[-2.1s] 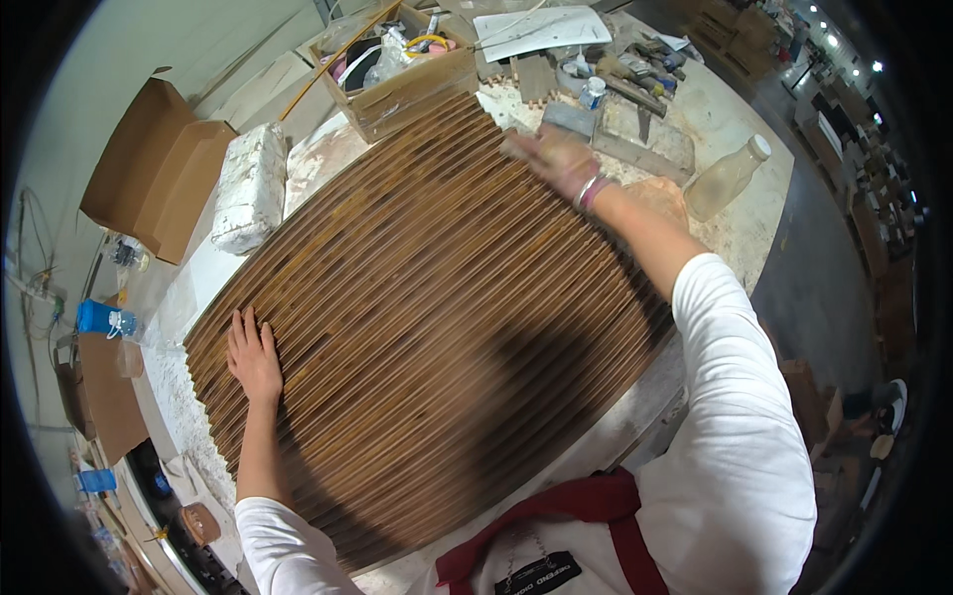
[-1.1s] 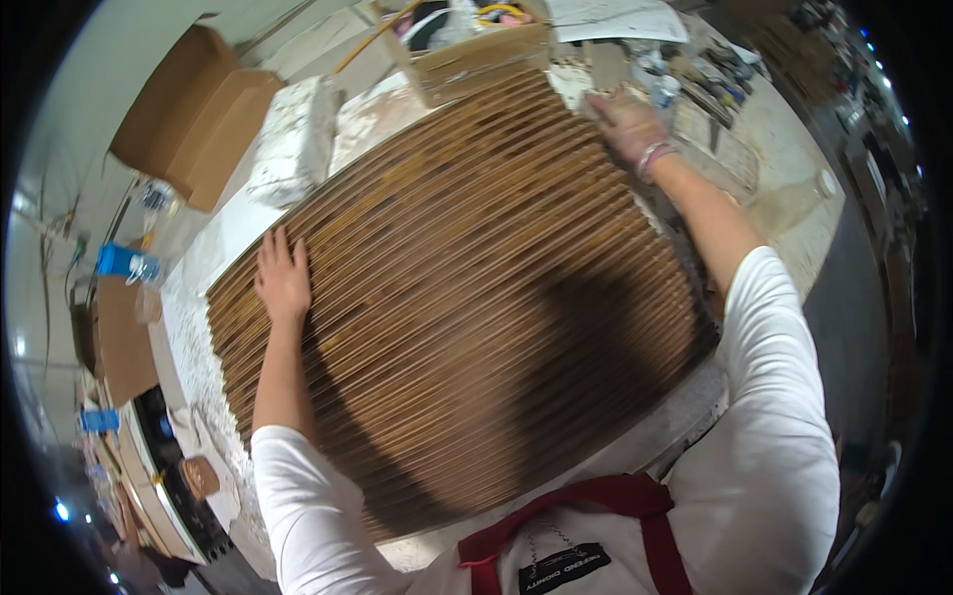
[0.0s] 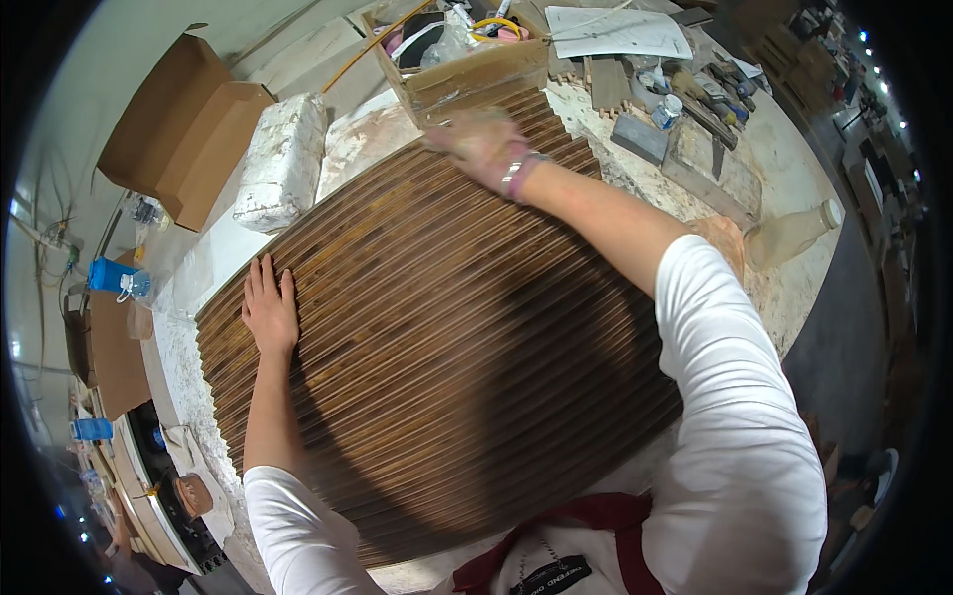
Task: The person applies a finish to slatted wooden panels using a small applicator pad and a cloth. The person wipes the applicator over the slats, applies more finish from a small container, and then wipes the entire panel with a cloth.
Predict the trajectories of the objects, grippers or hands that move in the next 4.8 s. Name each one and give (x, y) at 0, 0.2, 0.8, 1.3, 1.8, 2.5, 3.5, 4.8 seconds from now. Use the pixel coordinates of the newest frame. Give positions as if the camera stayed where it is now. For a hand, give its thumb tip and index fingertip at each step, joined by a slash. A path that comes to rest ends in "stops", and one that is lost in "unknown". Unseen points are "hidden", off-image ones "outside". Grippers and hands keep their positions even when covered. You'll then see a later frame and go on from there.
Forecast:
small grey applicator pad: (438, 138) (305, 260) (514, 95) (499, 102) (482, 111) (292, 246) (280, 333) (367, 171)
left hand: (286, 275)/(264, 256) (287, 271)/(265, 252) (283, 275)/(262, 257) (283, 278)/(262, 259) (287, 278)/(265, 260) (240, 305)/(223, 291) (242, 299)/(224, 285) unknown
right hand: (439, 141)/(431, 143) (309, 269)/(317, 257) (513, 98)/(515, 92) (446, 134)/(442, 133) (497, 115)/(483, 113) (295, 241)/(297, 236) (288, 329)/(285, 323) (364, 183)/(357, 167)

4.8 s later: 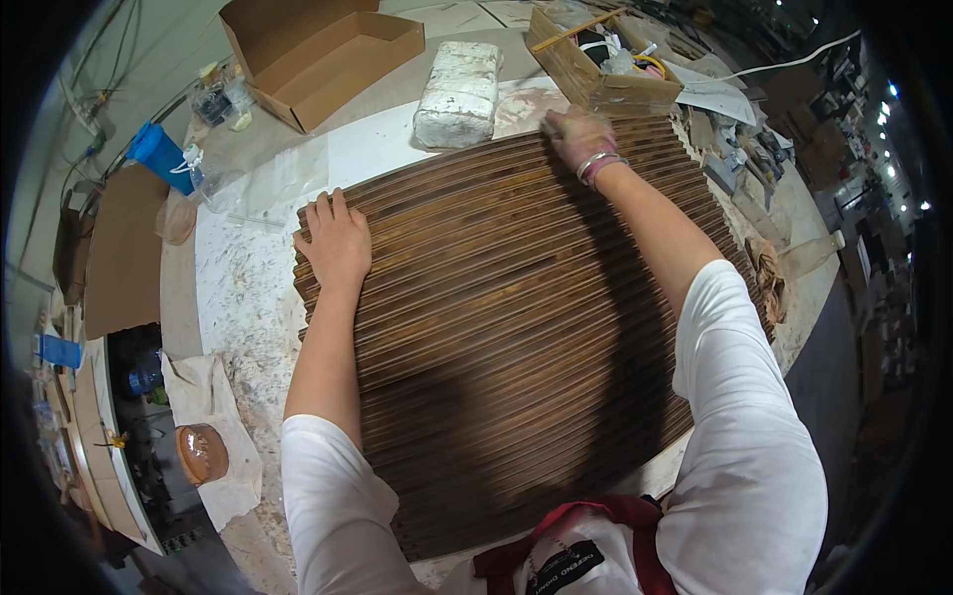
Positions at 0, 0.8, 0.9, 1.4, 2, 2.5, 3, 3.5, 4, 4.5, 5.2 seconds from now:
small grey applicator pad: (551, 128) (506, 142) (503, 142) (458, 155) (526, 135) (397, 184) (360, 188) (302, 216) (441, 145) (312, 219) (514, 158)
right hand: (545, 137)/(540, 122) (510, 156)/(496, 130) (510, 156)/(498, 131) (468, 165)/(459, 147) (529, 146)/(527, 132) (418, 190)/(402, 174) (377, 196)/(355, 178) (316, 217)/(303, 207) (447, 153)/(443, 144) (321, 234)/(310, 225) (514, 161)/(512, 154)

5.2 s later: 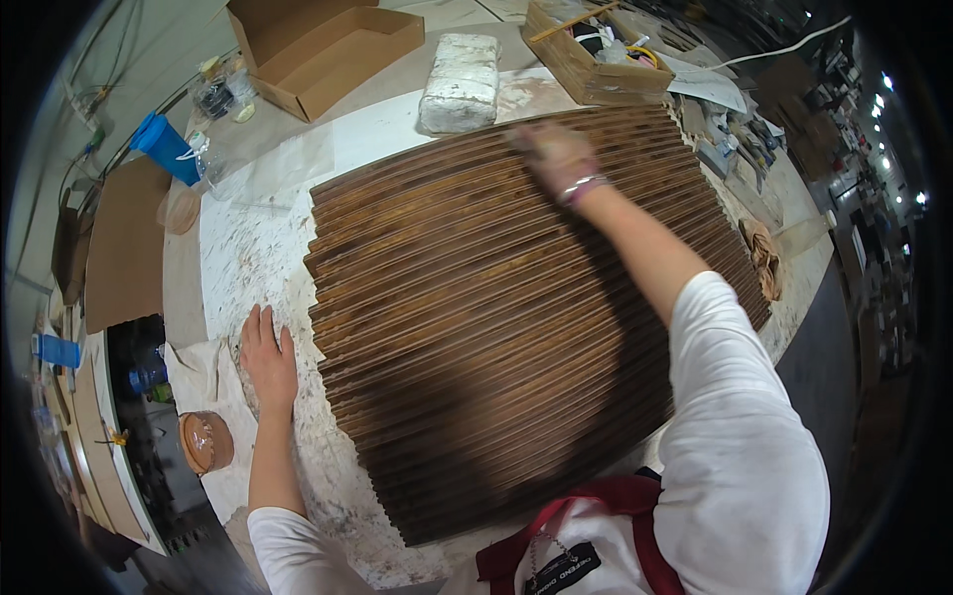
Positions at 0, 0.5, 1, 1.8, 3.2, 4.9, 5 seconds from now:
small grey applicator pad: (520, 141) (451, 167) (301, 274) (497, 178) (339, 295) (189, 436) (184, 438)
left hand: (284, 331)/(267, 308) (286, 333)/(268, 311) (287, 328)/(270, 305) (280, 332)/(264, 309) (287, 327)/(271, 305) (163, 437)/(171, 448) (163, 441)/(170, 453)
right hand: (521, 144)/(518, 138) (457, 183)/(446, 167) (322, 257)/(317, 257) (497, 186)/(511, 184) (364, 289)/(349, 287) (195, 446)/(187, 414) (192, 449)/(184, 420)

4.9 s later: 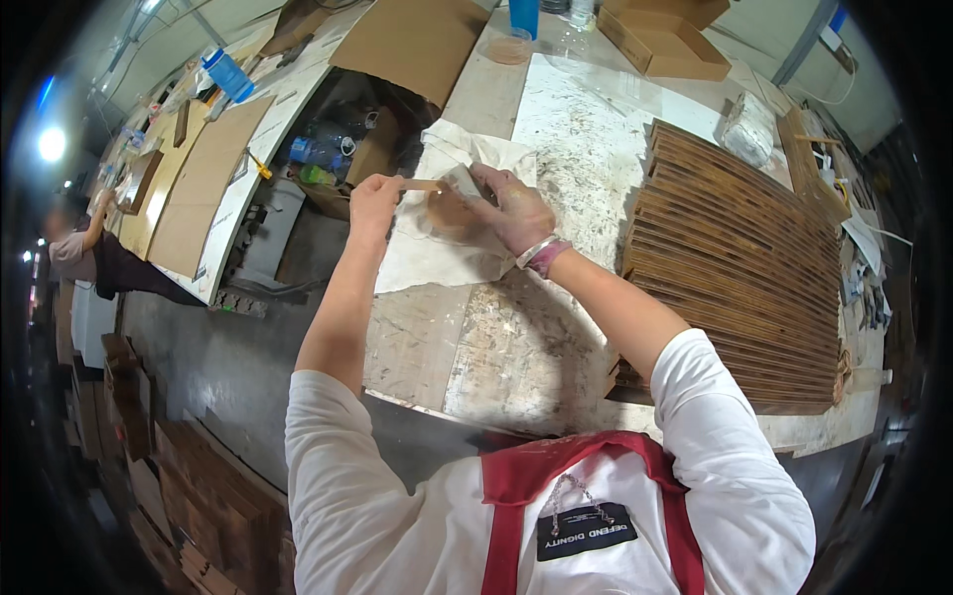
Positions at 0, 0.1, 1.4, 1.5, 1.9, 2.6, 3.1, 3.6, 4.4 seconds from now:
small grey applicator pad: (463, 186) (455, 185) (477, 196) (471, 198) (465, 206) (445, 165) (483, 188) (466, 200) (469, 186)
flat wooden stirring stick: (421, 184) (416, 186) (453, 205) (444, 206) (434, 204) (438, 211) (421, 201) (434, 206) (438, 190)
left hand: (400, 176)/(399, 190) (397, 178)/(395, 192) (421, 212)/(418, 223) (419, 213)/(418, 223) (416, 209)/(418, 221) (428, 211)/(421, 218) (392, 214)/(394, 224) (411, 225)/(414, 238) (419, 198)/(413, 207)
right hand: (470, 196)/(475, 170) (463, 197)/(467, 173) (492, 188)/(475, 190) (488, 188)/(472, 190) (480, 192)/(466, 196) (443, 167)/(457, 168) (499, 185)/(486, 190) (475, 183)/(463, 191) (476, 190)/(476, 183)

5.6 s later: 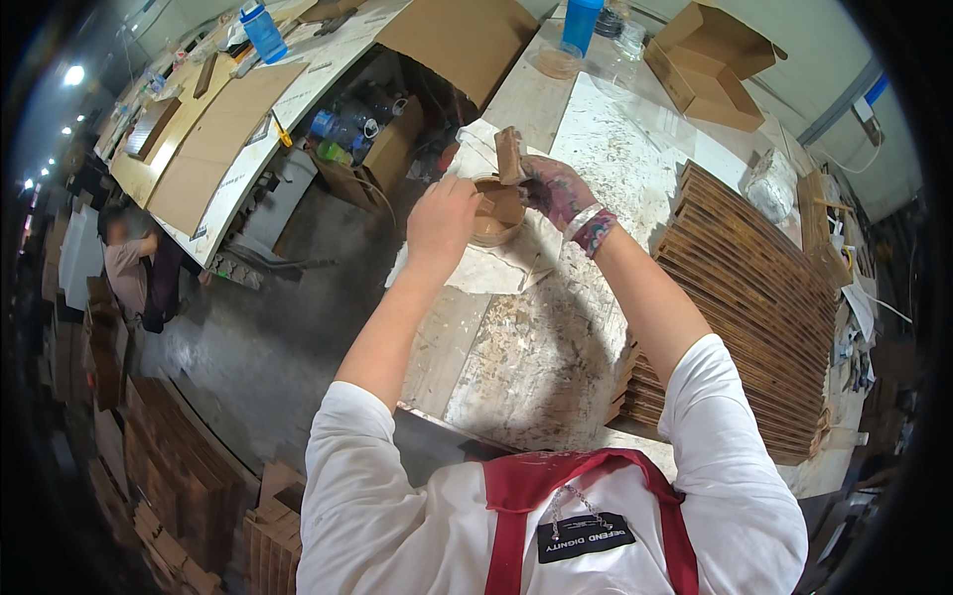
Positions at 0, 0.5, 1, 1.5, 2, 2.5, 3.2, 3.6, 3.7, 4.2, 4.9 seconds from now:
small grey applicator pad: (509, 156) (530, 176) (599, 229) (743, 302) (740, 299) (635, 301) (728, 293) (653, 261) (686, 245) (710, 253) (771, 283)
flat wooden stirring stick: (485, 198) (491, 212) (488, 218) stops
left hand: (477, 200)/(472, 196) (487, 214)/(482, 209) (489, 231)/(484, 225) (531, 277)/(529, 276) (585, 260)/(589, 244) (582, 261)/(584, 238) (594, 211)/(592, 190) stops
right hand: (524, 160)/(511, 165) (548, 180)/(533, 181) (614, 239)/(599, 242) (739, 309)/(736, 299) (731, 302)/(732, 295) (651, 301)/(649, 298) (731, 305)/(727, 299) (672, 264)/(667, 260) (692, 251)/(689, 244) (711, 265)/(711, 260) (763, 285)/(766, 280)

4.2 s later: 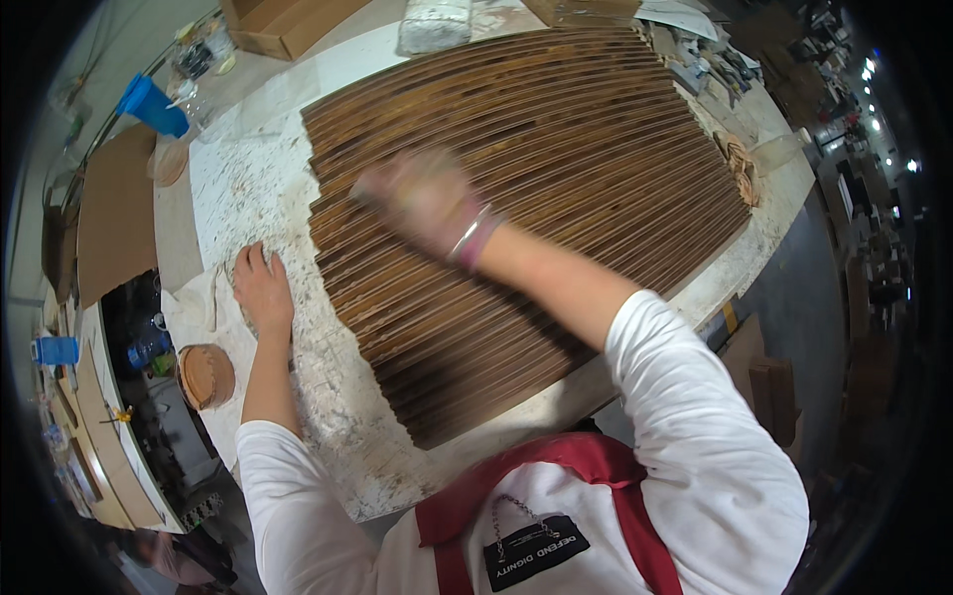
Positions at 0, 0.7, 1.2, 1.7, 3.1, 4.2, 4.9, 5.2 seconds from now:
small grey applicator pad: (366, 192) (493, 117) (319, 199) (519, 79) (323, 157) (403, 60) (382, 73) (489, 46)
left hand: (273, 259)/(257, 245) (278, 256)/(262, 243) (276, 261)/(261, 246) (271, 263)/(256, 249) (276, 268)/(259, 251) (271, 268)/(250, 246) (273, 285)/(257, 271) (273, 295)/(257, 280)
right hand: (380, 200)/(376, 195) (484, 131)/(485, 121) (340, 190)/(331, 188) (515, 78)/(516, 82) (335, 153)/(333, 153) (398, 69)/(393, 69) (394, 72)/(393, 72) (486, 58)/(483, 46)

